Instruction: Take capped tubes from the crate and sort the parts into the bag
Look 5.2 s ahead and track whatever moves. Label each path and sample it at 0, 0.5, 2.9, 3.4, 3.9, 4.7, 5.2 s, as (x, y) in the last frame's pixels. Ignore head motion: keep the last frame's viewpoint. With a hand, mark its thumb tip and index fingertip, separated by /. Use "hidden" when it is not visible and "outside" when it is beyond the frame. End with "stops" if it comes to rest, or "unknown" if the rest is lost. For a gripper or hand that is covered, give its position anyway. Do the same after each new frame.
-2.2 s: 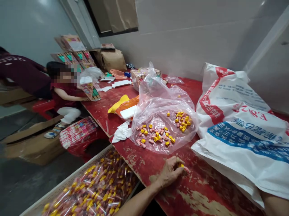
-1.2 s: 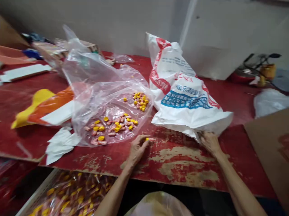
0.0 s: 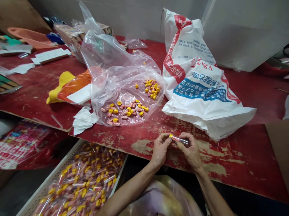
yellow cap with pink stem: hidden hidden hidden hidden (149, 119) (180, 141) (179, 144)
left hand: (173, 138)/(171, 135) (172, 139)/(176, 133) (136, 86)/(135, 86) (132, 87)/(134, 87) (147, 119)/(145, 118) (177, 140)/(177, 139) (177, 143)/(178, 143)

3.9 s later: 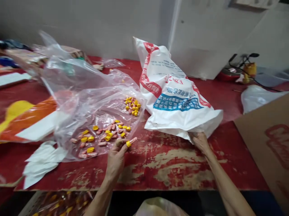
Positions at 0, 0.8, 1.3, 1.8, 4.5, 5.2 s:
yellow cap with pink stem: (131, 142) (166, 159) (167, 163) hidden hidden hidden
clear plastic tube: hidden hidden hidden hidden (182, 156) (169, 158)
left hand: (129, 142)/(127, 141) (164, 159)/(164, 158) (164, 162)/(165, 161) (148, 156)/(151, 150) unknown

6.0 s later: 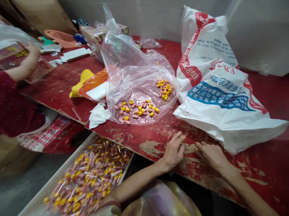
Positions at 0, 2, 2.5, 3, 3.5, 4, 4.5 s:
yellow cap with pink stem: hidden hidden (155, 86) (164, 119) (200, 150) (193, 147) (194, 151)
clear plastic tube: hidden hidden hidden hidden (207, 156) (197, 151) hidden
left hand: (183, 146)/(188, 138) (157, 88)/(161, 86) (155, 89)/(157, 86) (162, 120)/(159, 117) (200, 150)/(196, 146) (190, 149)/(192, 145) (176, 143)/(181, 136)

